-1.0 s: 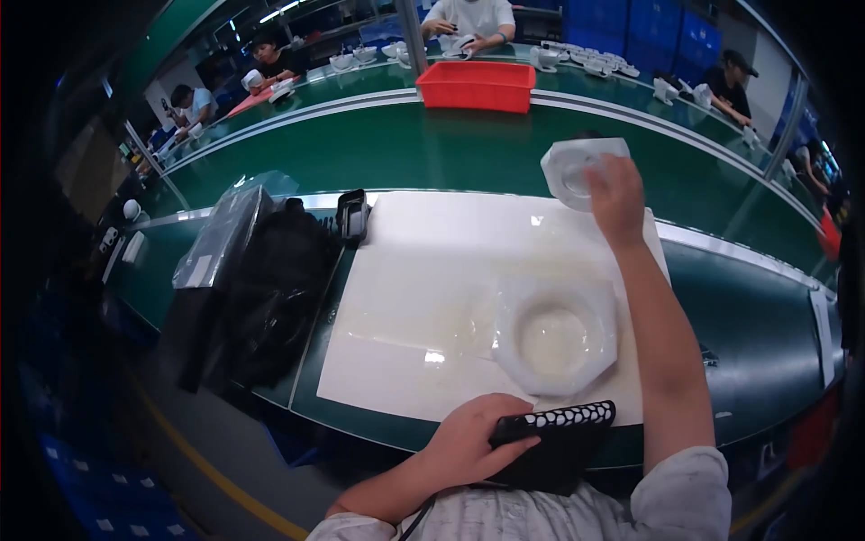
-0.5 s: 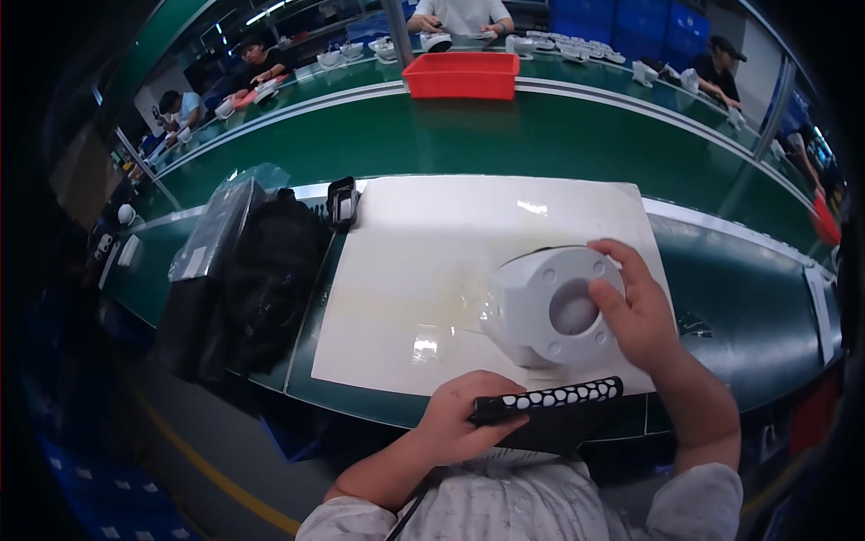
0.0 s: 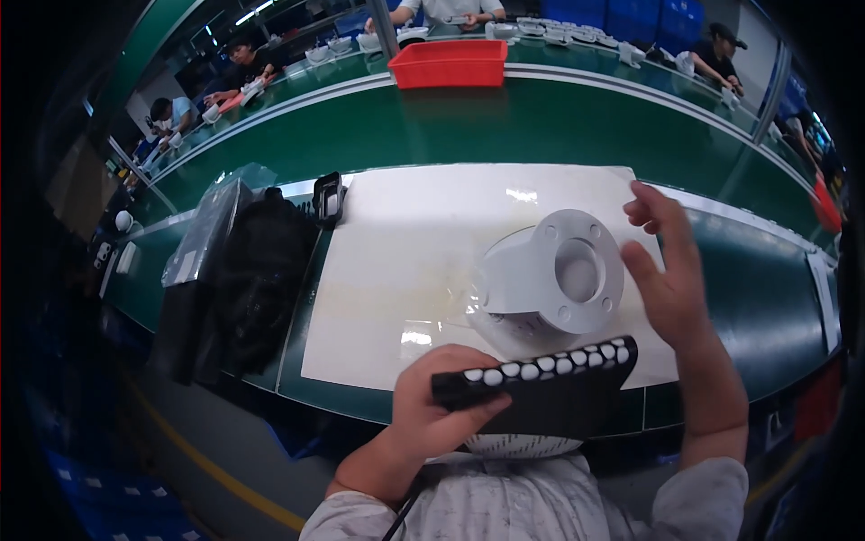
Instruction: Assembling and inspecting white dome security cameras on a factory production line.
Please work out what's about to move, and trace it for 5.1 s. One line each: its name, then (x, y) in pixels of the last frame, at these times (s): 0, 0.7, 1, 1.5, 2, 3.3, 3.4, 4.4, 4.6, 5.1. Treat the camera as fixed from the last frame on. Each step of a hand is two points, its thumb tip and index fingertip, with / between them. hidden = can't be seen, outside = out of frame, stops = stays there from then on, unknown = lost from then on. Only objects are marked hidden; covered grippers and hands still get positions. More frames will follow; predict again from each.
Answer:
black sheet of adhesive pads: (541, 392) (527, 380) (537, 391) (537, 394) (529, 399) (563, 391) stops
round black rubber pad: hidden hidden hidden hidden hidden (593, 249) (595, 248) (557, 266) (557, 268) (554, 256)
round black rubber pad: hidden hidden hidden hidden hidden (590, 197) (592, 197) (597, 241) stops
round black rubber pad: hidden hidden hidden hidden hidden (617, 160) (618, 161) (560, 189) (559, 197) (562, 199)
left hand: (501, 402)/(491, 373) (499, 391)/(491, 349) (520, 392)/(520, 362) (524, 393)/(515, 387) (527, 409)/(524, 388) (518, 402)/(527, 374) (516, 403)/(526, 375) (528, 403)/(529, 378) stops
right hand: (615, 260)/(624, 201) (589, 370)/(594, 315) (576, 375)/(570, 351) (570, 384)/(561, 372) (551, 412)/(536, 407) (610, 247)/(619, 157) (610, 249)/(619, 159) (575, 268)/(568, 188) (569, 274)/(566, 188) (585, 268)/(570, 194)

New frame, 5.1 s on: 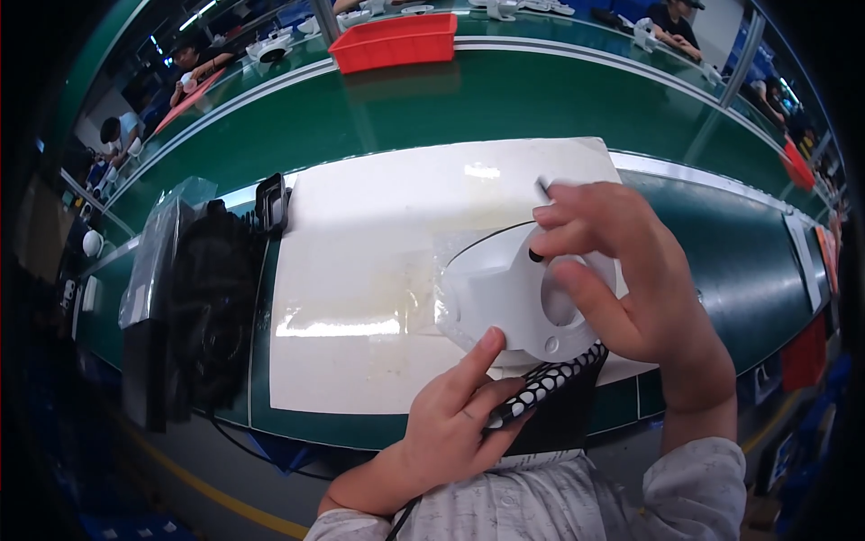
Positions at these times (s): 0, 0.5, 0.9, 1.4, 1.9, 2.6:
black sheet of adhesive pads: (551, 400) (546, 405) (547, 408) (541, 415) (542, 407) (543, 396)
round black rubber pad: (543, 187) (552, 337) stops
left hand: (517, 414)/(515, 387) (517, 405)/(515, 383) (518, 403)/(516, 377) (512, 402)/(513, 375) (511, 392)/(508, 377) (514, 395)/(500, 379)
right hand: (575, 270)/(555, 182) (566, 334)/(568, 327) (563, 381)/(566, 337) (540, 399)/(540, 333) (557, 398)/(562, 387) (589, 388)/(594, 388)

